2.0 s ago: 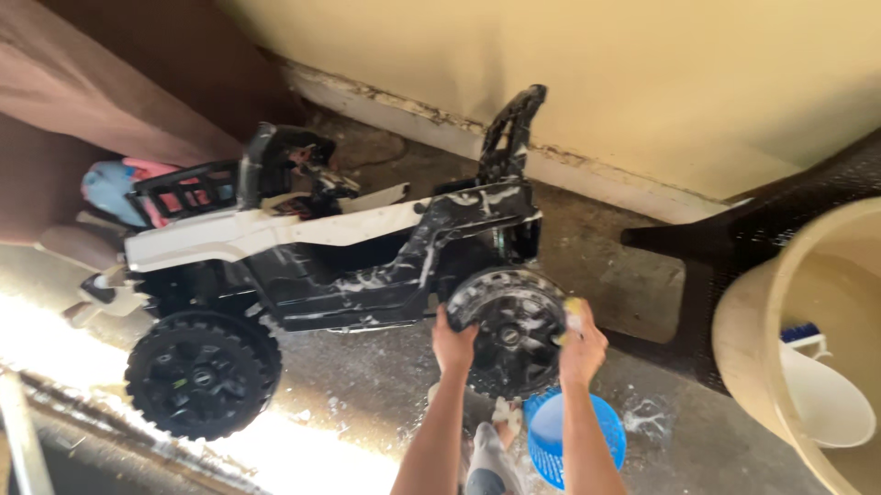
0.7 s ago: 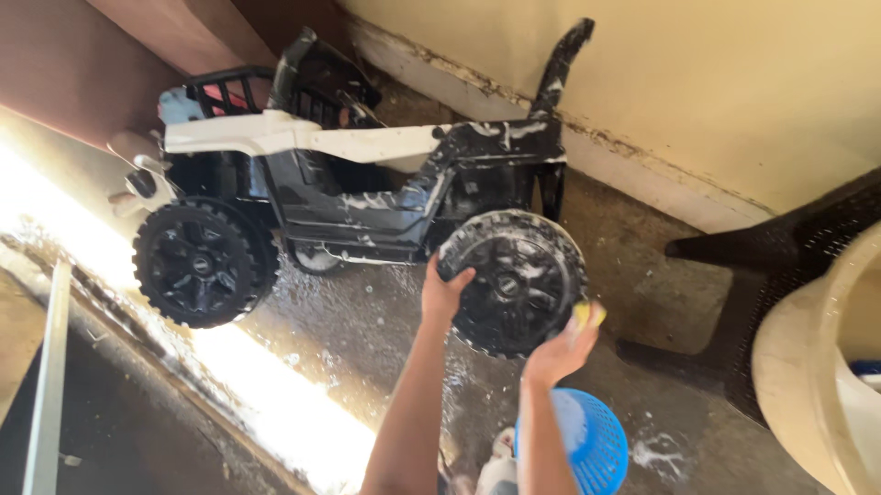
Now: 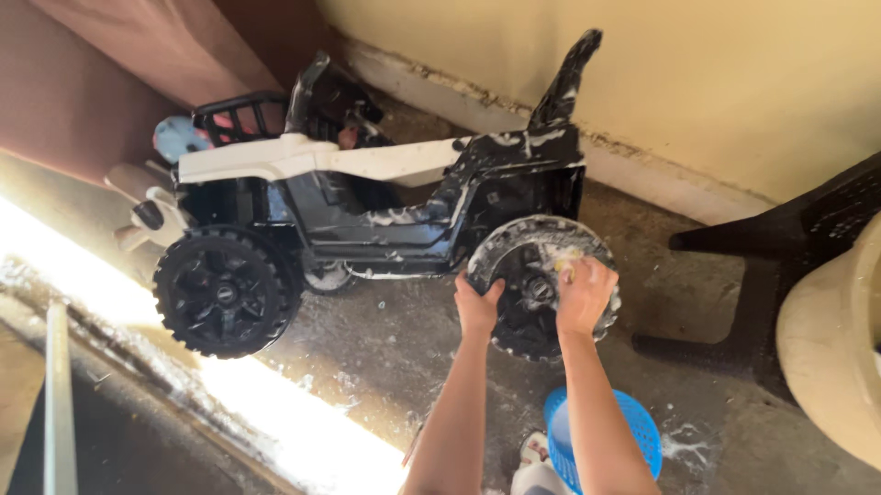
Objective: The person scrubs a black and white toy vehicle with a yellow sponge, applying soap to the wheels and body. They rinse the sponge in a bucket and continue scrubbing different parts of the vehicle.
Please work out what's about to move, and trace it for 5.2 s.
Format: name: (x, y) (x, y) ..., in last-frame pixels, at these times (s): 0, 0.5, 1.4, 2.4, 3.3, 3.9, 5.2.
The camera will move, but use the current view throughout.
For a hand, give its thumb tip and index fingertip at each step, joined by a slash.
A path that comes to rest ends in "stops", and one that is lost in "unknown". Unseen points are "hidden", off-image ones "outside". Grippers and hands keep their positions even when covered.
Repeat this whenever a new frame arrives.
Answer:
yellow sponge: (569, 265) (564, 277) (531, 246) (512, 303) (522, 315) (555, 316) (628, 291)
left hand: (504, 283)/(469, 270) (509, 279)/(471, 267) (477, 265)/(468, 252) (490, 271)/(480, 257) (479, 296)/(469, 257) (475, 295)/(464, 256) (495, 300)/(473, 255)
right hand: (566, 274)/(571, 269) (555, 285)/(559, 273) (535, 275)/(538, 260) (505, 323)/(499, 305) (513, 322)/(518, 318) (544, 333)/(547, 322) (622, 268)/(615, 278)

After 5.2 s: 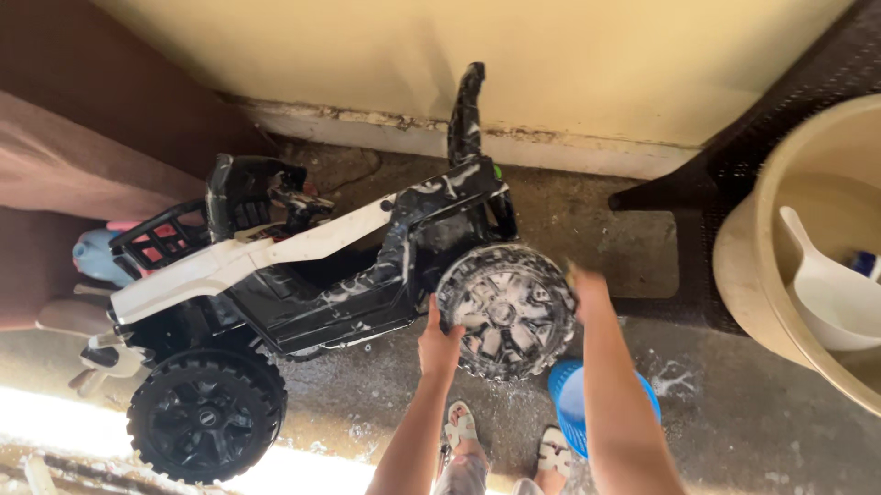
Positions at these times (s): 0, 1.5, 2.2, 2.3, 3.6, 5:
yellow sponge: (573, 276) (555, 344) (540, 360) (535, 380) (454, 363) (430, 345)
left hand: (461, 328)/(430, 293) (460, 322)/(425, 292) (468, 336)/(425, 320) (475, 343)/(431, 343) (457, 363)/(437, 341) (438, 342)/(441, 322)
right hand: (563, 258)/(559, 268) (559, 314)/(541, 304) (556, 352)/(544, 344) (543, 362)/(531, 362) (475, 365)/(482, 352) (480, 358)/(475, 351)

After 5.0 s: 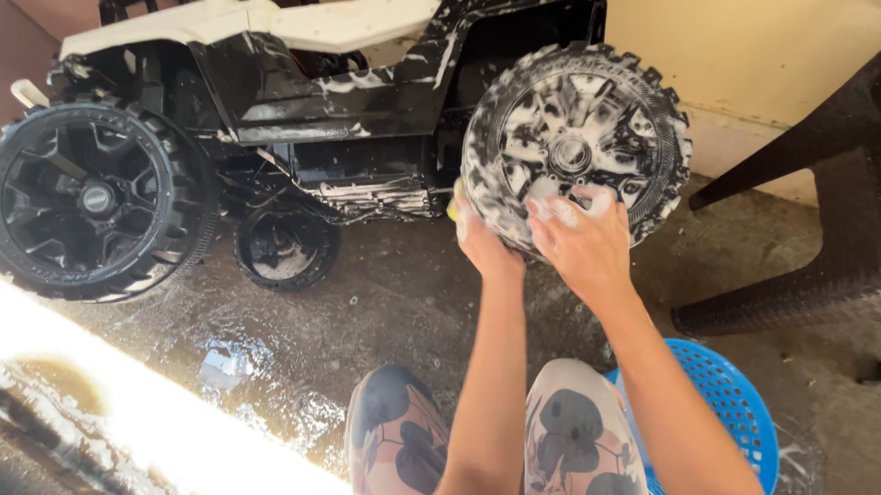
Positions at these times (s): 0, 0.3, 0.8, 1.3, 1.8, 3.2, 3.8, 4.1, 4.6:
yellow sponge: (456, 210) hidden hidden hidden (611, 262) (656, 232) (618, 228) (596, 264) (573, 267)
left hand: (470, 200)/(479, 175) (504, 227)/(521, 196) (521, 225)/(544, 201) (596, 245)/(607, 227) (581, 258)/(570, 234) (549, 207)/(475, 181) (494, 210)/(465, 195) (495, 211)/(514, 190) (492, 216)/(513, 198)
right hand: (535, 222)/(531, 203) (534, 219)/(532, 204) (537, 220)/(532, 203) (546, 223)/(551, 211) (608, 250)/(586, 246) (649, 230)/(670, 224) (600, 262)/(619, 245) (572, 272)/(587, 253) (558, 287)/(557, 270)

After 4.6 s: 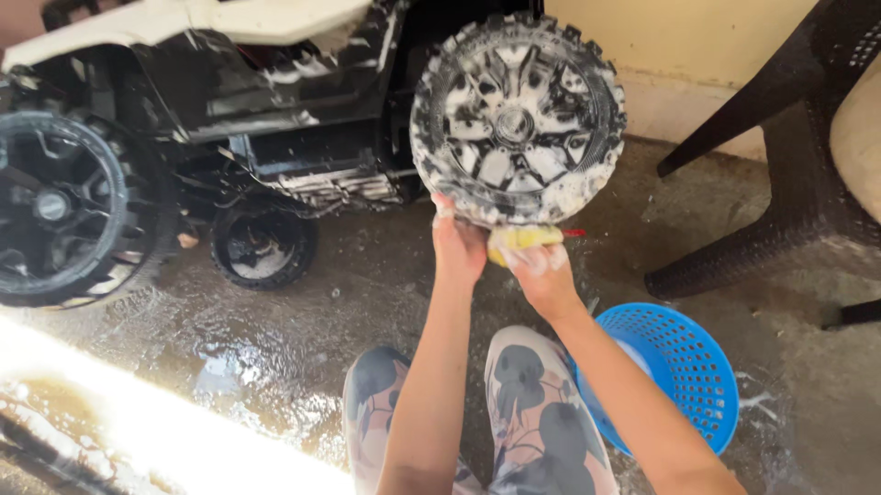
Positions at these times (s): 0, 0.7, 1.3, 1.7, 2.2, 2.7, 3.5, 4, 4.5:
yellow sponge: (524, 242) (536, 252) (476, 195) (481, 223) (488, 205) (419, 194) (472, 237) (492, 253) (470, 272)
blue plastic basket: (658, 380) (658, 380) (658, 380) (658, 380) (658, 380) (658, 380) (658, 380) (658, 380) (649, 354)
left hand: (439, 198)/(462, 179) (438, 203)/(457, 187) (434, 201)/(458, 185) (451, 227)/(423, 207) (483, 214)/(473, 187) (457, 205)/(402, 199) (533, 218)/(549, 200) (487, 257)/(492, 248) (466, 270)/(472, 265)
right hand: (512, 263)/(509, 246) (531, 269)/(526, 248) (457, 235)/(445, 209) (466, 270)/(462, 261) (514, 199)/(510, 189) (522, 203)/(505, 187) (514, 213)/(500, 190) (593, 281)/(629, 271) (585, 334)/(589, 334)

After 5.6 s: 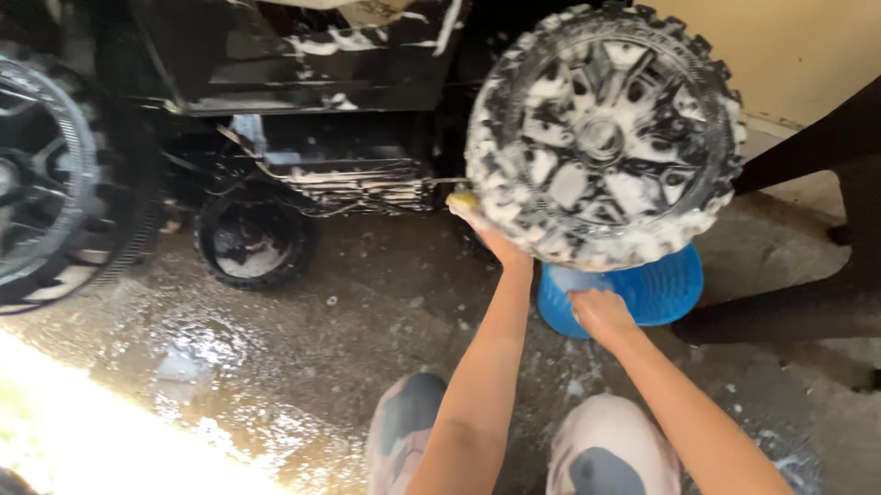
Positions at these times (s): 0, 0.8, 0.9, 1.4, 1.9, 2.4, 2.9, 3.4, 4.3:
yellow sponge: (464, 205) (500, 230) (504, 233) (521, 245) (519, 220) (521, 229) (503, 236) (485, 243) hidden
blue plastic basket: (626, 286) (651, 260) stops
left hand: (482, 203)/(477, 190) (509, 224)/(509, 225) (508, 227)/(508, 229) (487, 214)/(488, 218) (479, 230)/(483, 226) (465, 236)/(469, 232) (477, 238)/(480, 244) (477, 256)/(473, 259) (478, 240)/(476, 244)
right hand: (585, 308)/(581, 304) (546, 220)/(543, 215) (531, 218)/(529, 212) (514, 236)/(521, 225) (517, 212)/(524, 202) (520, 237)/(525, 227) (533, 213)/(535, 201) (488, 248)/(489, 234) (524, 204)/(531, 191)

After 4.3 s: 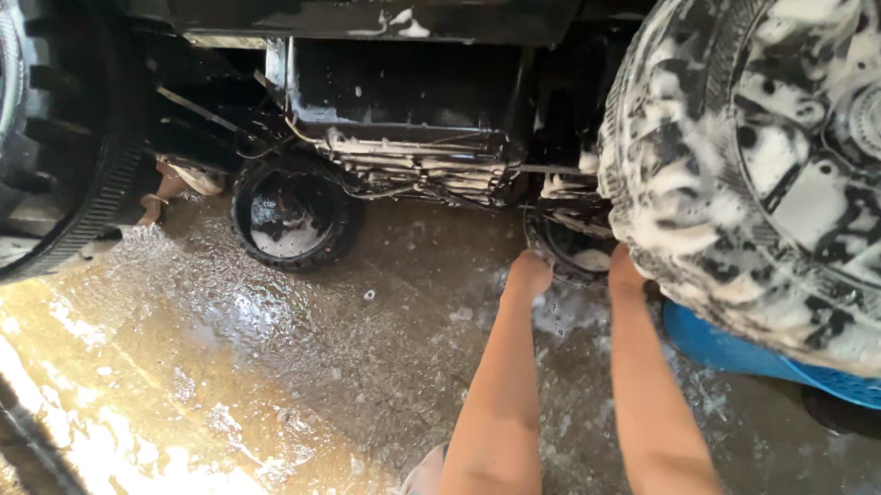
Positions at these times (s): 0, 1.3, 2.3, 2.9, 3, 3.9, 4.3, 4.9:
yellow sponge: hidden (590, 224) hidden hidden hidden (475, 73) (487, 90) (580, 58)
left hand: (551, 254)/(545, 257) (546, 252)/(545, 253) (528, 231)/(526, 219) (551, 272)/(557, 252) (557, 273)/(564, 252) (362, 193)/(357, 174) (373, 188)/(374, 174) (419, 179)/(432, 158)
right hand: (625, 221)/(639, 205) (585, 236)/(607, 224) (584, 238)/(598, 224) (622, 235)/(640, 223) (627, 234)/(645, 223) (418, 88)/(471, 81) (449, 114)/(455, 89) (561, 75)/(601, 39)

